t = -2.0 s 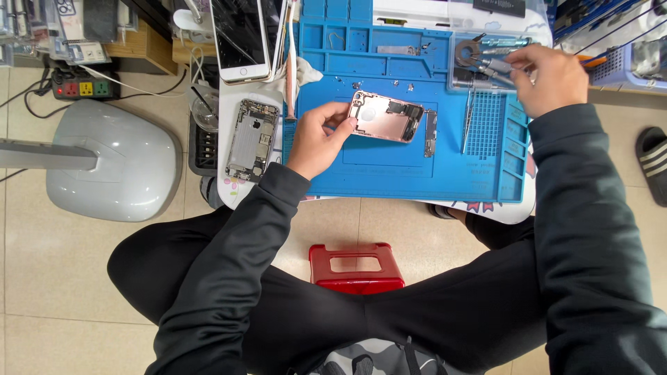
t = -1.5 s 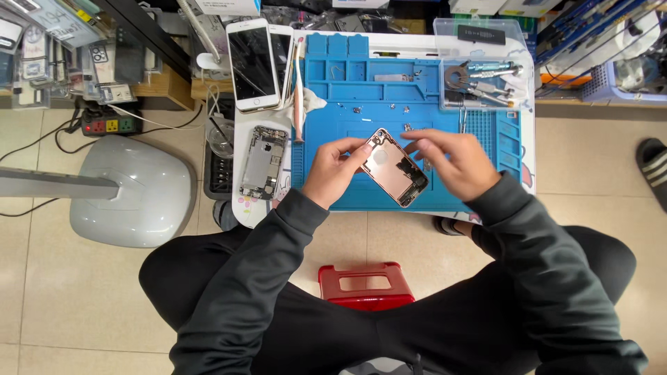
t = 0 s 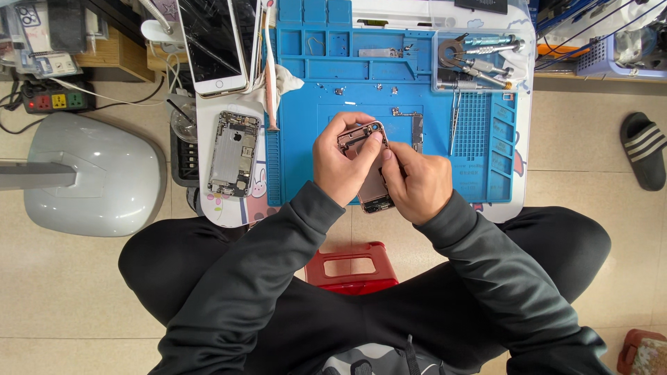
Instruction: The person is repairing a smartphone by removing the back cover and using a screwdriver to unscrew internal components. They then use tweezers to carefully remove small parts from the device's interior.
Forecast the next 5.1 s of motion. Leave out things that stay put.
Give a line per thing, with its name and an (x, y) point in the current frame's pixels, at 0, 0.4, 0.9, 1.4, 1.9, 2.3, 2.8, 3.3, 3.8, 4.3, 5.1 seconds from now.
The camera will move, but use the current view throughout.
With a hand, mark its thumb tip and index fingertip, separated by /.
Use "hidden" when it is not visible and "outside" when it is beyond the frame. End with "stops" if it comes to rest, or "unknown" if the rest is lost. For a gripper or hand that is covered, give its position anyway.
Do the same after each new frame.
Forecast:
rose-gold phone housing: (368, 167) (367, 168) (372, 169) (369, 172) (383, 173) (370, 165) (355, 170) (349, 136) (364, 139) (370, 139) (381, 143)
metal tweezers: (454, 123) (454, 123) (454, 123) (454, 123) (454, 123) (454, 123) (454, 123) (454, 123) (454, 123) (461, 111) (544, 134)
left hand: (377, 133)/(374, 119) (378, 135)/(373, 122) (382, 133)/(380, 117) (372, 133)/(375, 126) (384, 136)/(381, 120) (379, 154)/(372, 138) (374, 161)/(357, 143) (352, 145)/(349, 128) (354, 150)/(364, 135) (363, 140)/(364, 141) (366, 144)/(380, 138)
right hand: (391, 151)/(381, 152) (391, 152)/(380, 157) (397, 153)/(383, 161) (392, 156)/(381, 162) (406, 153)/(394, 165) (396, 154)/(382, 174) (382, 168)/(365, 165) (428, 122)/(416, 122) (473, 109)/(474, 103) (454, 121)/(455, 114) (524, 133)/(535, 122)

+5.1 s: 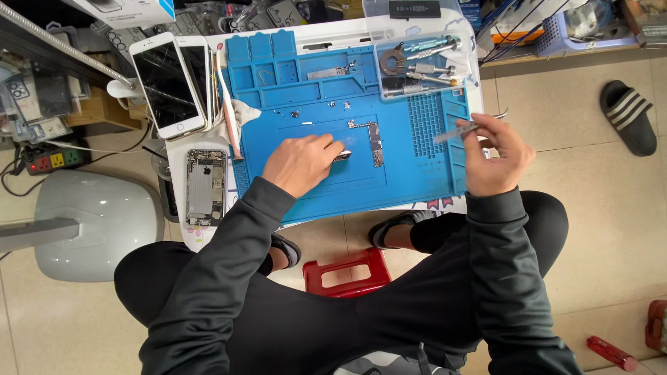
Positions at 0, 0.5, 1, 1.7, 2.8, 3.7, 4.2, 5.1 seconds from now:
metal tweezers: (471, 127) (458, 129) (454, 129) (444, 126) (437, 132) (438, 133) (438, 133) (349, 162)
left hand: (326, 158)/(337, 151) (325, 157)/(334, 150) (319, 164)/(326, 148) (323, 161)/(320, 159) (320, 162)/(321, 156) (319, 161)/(322, 155) (319, 162)/(322, 156) (314, 158)/(322, 147)
right hand: (465, 127)/(470, 115) (453, 132)/(455, 132) (444, 136)/(443, 133) (438, 128)/(436, 125) (435, 132)/(432, 128) (435, 134)/(433, 128) (436, 133)/(432, 128) (347, 160)/(341, 158)

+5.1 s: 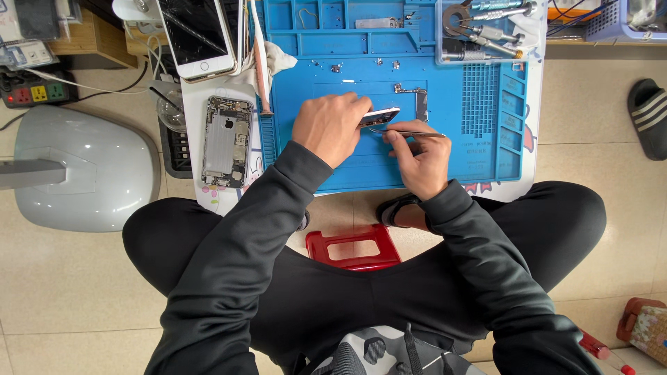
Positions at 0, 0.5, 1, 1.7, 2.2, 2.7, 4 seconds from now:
left hand: (352, 124)/(365, 112) (352, 124)/(365, 113) (354, 121)/(355, 121) (355, 125)/(361, 117) stops

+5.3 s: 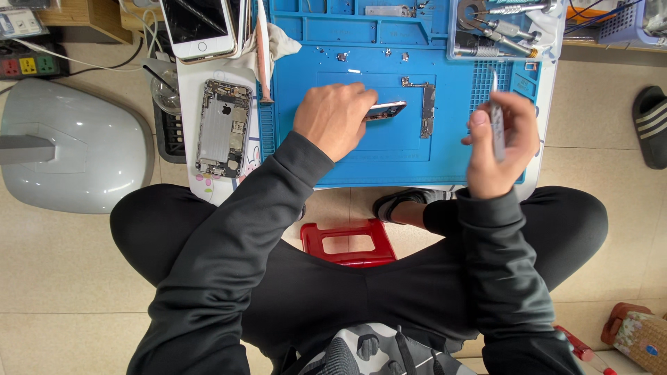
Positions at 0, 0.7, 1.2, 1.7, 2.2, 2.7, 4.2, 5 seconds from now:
metal tweezers: (497, 120) (480, 110) (474, 110) stops
silver precision screwdriver: hidden (511, 29) (511, 29) (511, 28) (513, 24) (481, 71) (397, 106) (396, 107)
right hand: (479, 112)/(487, 97) (473, 114)/(476, 103) (489, 108)/(490, 97) (516, 29)/(526, 10) (518, 31)/(528, 23) (493, 58)/(486, 65) (388, 102)/(391, 105) (388, 103)/(389, 106)

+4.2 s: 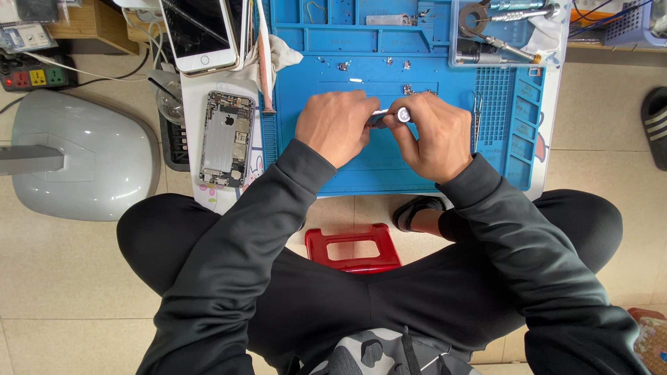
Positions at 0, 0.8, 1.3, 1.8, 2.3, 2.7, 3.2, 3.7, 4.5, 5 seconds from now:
silver precision screwdriver: (399, 116) (398, 116) (396, 114) (385, 115) hidden hidden hidden hidden (382, 118) (388, 113)
left hand: (360, 124)/(366, 118) (359, 126)/(368, 117) (361, 126)/(369, 116) (355, 116)/(353, 123) (359, 114)/(352, 120) (359, 114)/(347, 123) (359, 117)/(348, 119) (355, 118)/(353, 125) (358, 118)/(359, 124) (357, 116)/(352, 124)
right hand: (390, 111)/(393, 114) (390, 112)/(391, 116) (390, 111)/(391, 115) (379, 107)/(376, 103) (376, 97)/(379, 100) (383, 98)/(373, 99) (384, 96)/(373, 101) (371, 93)/(380, 96) (374, 116)/(379, 109) (385, 109)/(393, 104)

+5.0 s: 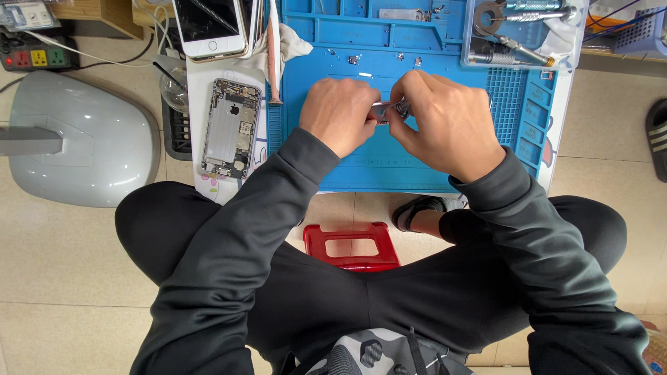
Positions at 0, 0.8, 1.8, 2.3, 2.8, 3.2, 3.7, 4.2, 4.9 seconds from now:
silver precision screwdriver: (399, 108) (397, 111) (419, 123) (416, 105) (406, 108) (402, 110) stops
left hand: (365, 110)/(360, 119) (366, 112)/(363, 117) (366, 113)/(362, 118) (371, 120)/(374, 104) (368, 115)/(363, 119) stops
right hand: (396, 104)/(404, 99) (391, 110)/(392, 101) (402, 132)/(428, 106) (408, 114)/(436, 82) (397, 116)/(421, 92) (395, 116)/(414, 94) (396, 115)/(412, 96) (392, 116)/(408, 100) (391, 116)/(406, 101)

